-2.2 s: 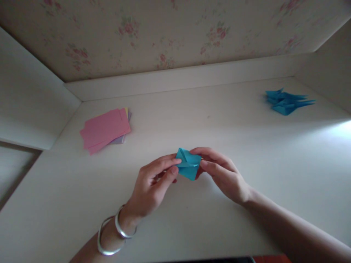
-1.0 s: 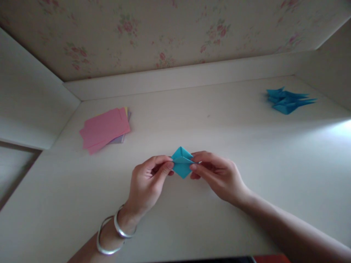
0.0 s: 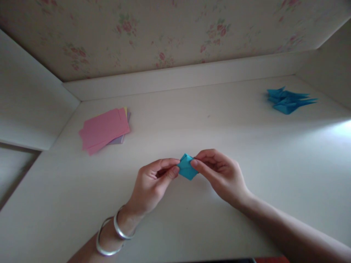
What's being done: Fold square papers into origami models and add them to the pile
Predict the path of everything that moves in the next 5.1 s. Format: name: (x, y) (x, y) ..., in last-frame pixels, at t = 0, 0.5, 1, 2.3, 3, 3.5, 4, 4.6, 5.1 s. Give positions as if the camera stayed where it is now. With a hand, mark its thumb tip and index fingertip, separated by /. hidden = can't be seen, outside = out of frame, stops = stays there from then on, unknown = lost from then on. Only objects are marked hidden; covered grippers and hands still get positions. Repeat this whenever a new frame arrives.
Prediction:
right hand: (193, 162)/(195, 161) (191, 162)/(193, 162) (189, 164)/(191, 165) (194, 168)/(188, 155) (191, 168)/(187, 161) (194, 167)/(190, 156) (191, 170)/(188, 162) (191, 170)/(188, 169) (190, 165)/(189, 163)

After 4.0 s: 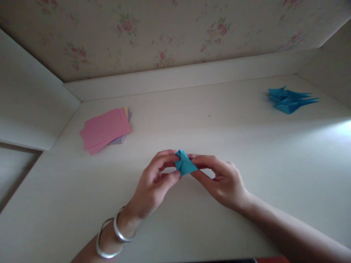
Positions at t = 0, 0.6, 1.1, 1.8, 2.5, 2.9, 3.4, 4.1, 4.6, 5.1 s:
blue origami boat: (185, 164) (185, 163) (186, 171) (186, 165) (181, 171) (185, 170) (186, 167) (189, 159) (189, 162) (188, 165)
left hand: (179, 173)/(182, 161) (179, 173)/(183, 165) (178, 169)/(183, 164) (182, 173)/(185, 159) (174, 164)/(176, 163) (181, 181)/(185, 166) (184, 181)/(192, 172) (182, 172)/(182, 168) (181, 175)/(183, 176) (181, 172)/(178, 169)
right hand: (192, 171)/(189, 162) (192, 170)/(188, 169) (190, 165)/(190, 163) (193, 173)/(189, 163) (194, 178)/(187, 173) (194, 177)/(190, 173) (194, 177)/(190, 174) (196, 165)/(199, 165) (196, 163)/(200, 166) (194, 161)/(202, 164)

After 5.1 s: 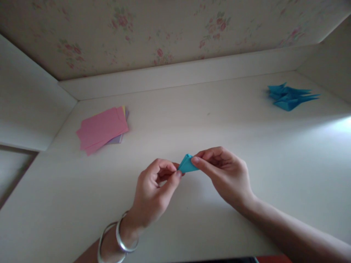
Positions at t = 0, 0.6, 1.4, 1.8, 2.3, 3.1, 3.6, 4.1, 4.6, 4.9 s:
blue origami boat: (188, 164) (181, 168) (180, 172) (185, 172) (187, 172) (183, 167) (179, 174) (179, 173) (183, 173) (185, 172)
left hand: (180, 171)/(177, 169) (176, 164)/(181, 161) (179, 167)/(181, 166) (180, 168)/(182, 174) (181, 167)/(182, 171) (179, 169)/(182, 160) (185, 182)/(183, 158) (183, 184)/(182, 152) (178, 173)/(188, 160) (181, 177)/(188, 172)
right hand: (194, 160)/(202, 163) (184, 171)/(181, 167) (187, 169)/(181, 167) (188, 161)/(188, 165) (185, 167)/(190, 180) (187, 172)/(178, 167) (190, 180)/(178, 167) (191, 181)/(180, 169) (193, 178)/(183, 169) (199, 180)/(187, 176)

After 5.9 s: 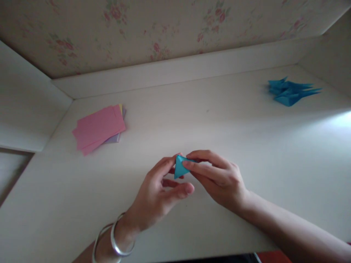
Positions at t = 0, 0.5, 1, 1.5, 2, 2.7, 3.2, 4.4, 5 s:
blue origami boat: (182, 167) (181, 168) (182, 160) (183, 165) (184, 167) (184, 164) (184, 161) (181, 152) (183, 154)
left hand: (191, 184)/(188, 159) (180, 170)/(181, 178) (171, 162)/(175, 153) (176, 170)/(181, 162) (176, 170)/(182, 166) (172, 165)/(176, 164) (167, 161)/(171, 158) (160, 152)/(160, 151) (170, 161)/(172, 150)
right hand: (192, 169)/(183, 166) (187, 174)/(180, 165) (189, 167)/(186, 153) (191, 167)/(186, 159) (188, 173)/(184, 165) (190, 166)/(186, 164) (196, 160)/(193, 162) (203, 148)/(198, 149) (199, 147)/(196, 140)

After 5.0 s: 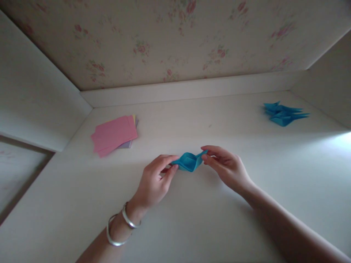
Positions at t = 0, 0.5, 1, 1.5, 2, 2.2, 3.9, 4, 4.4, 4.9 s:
blue origami boat: (188, 162) (187, 163) (188, 163) (188, 163) (186, 165) (185, 164) (295, 129) stops
left hand: (176, 167)/(178, 158) (176, 166)/(181, 163) (176, 166)/(181, 160) (176, 169)/(179, 157) (172, 168)/(176, 156) (164, 163)/(170, 154) (167, 160)/(171, 155) stops
right hand: (202, 157)/(200, 150) (203, 157)/(199, 150) (204, 158)/(198, 153) (203, 161)/(198, 156) (204, 160)/(199, 154) (200, 160)/(194, 156) (305, 122)/(299, 128) (302, 124)/(297, 129) (306, 124)/(297, 126) (314, 129)/(306, 125)

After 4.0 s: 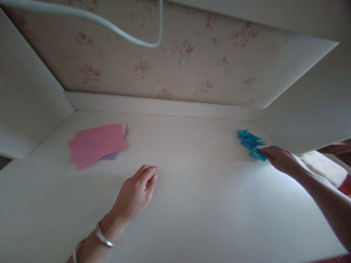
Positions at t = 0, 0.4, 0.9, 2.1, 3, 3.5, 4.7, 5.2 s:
pink square paper sheet: (97, 144) (97, 144) (97, 144) (99, 141) (142, 160) (175, 174) (170, 180) (175, 169)
left hand: (155, 176)/(159, 171) (155, 176)/(159, 171) (153, 175)/(158, 170) (93, 159)/(99, 157) unknown
right hand: (262, 151)/(259, 154) (265, 151)/(259, 151) (269, 156)/(264, 152) (221, 182)/(215, 178) (216, 178)/(211, 175) (195, 168)/(194, 151) (190, 181)/(184, 175) (196, 174)/(189, 168)

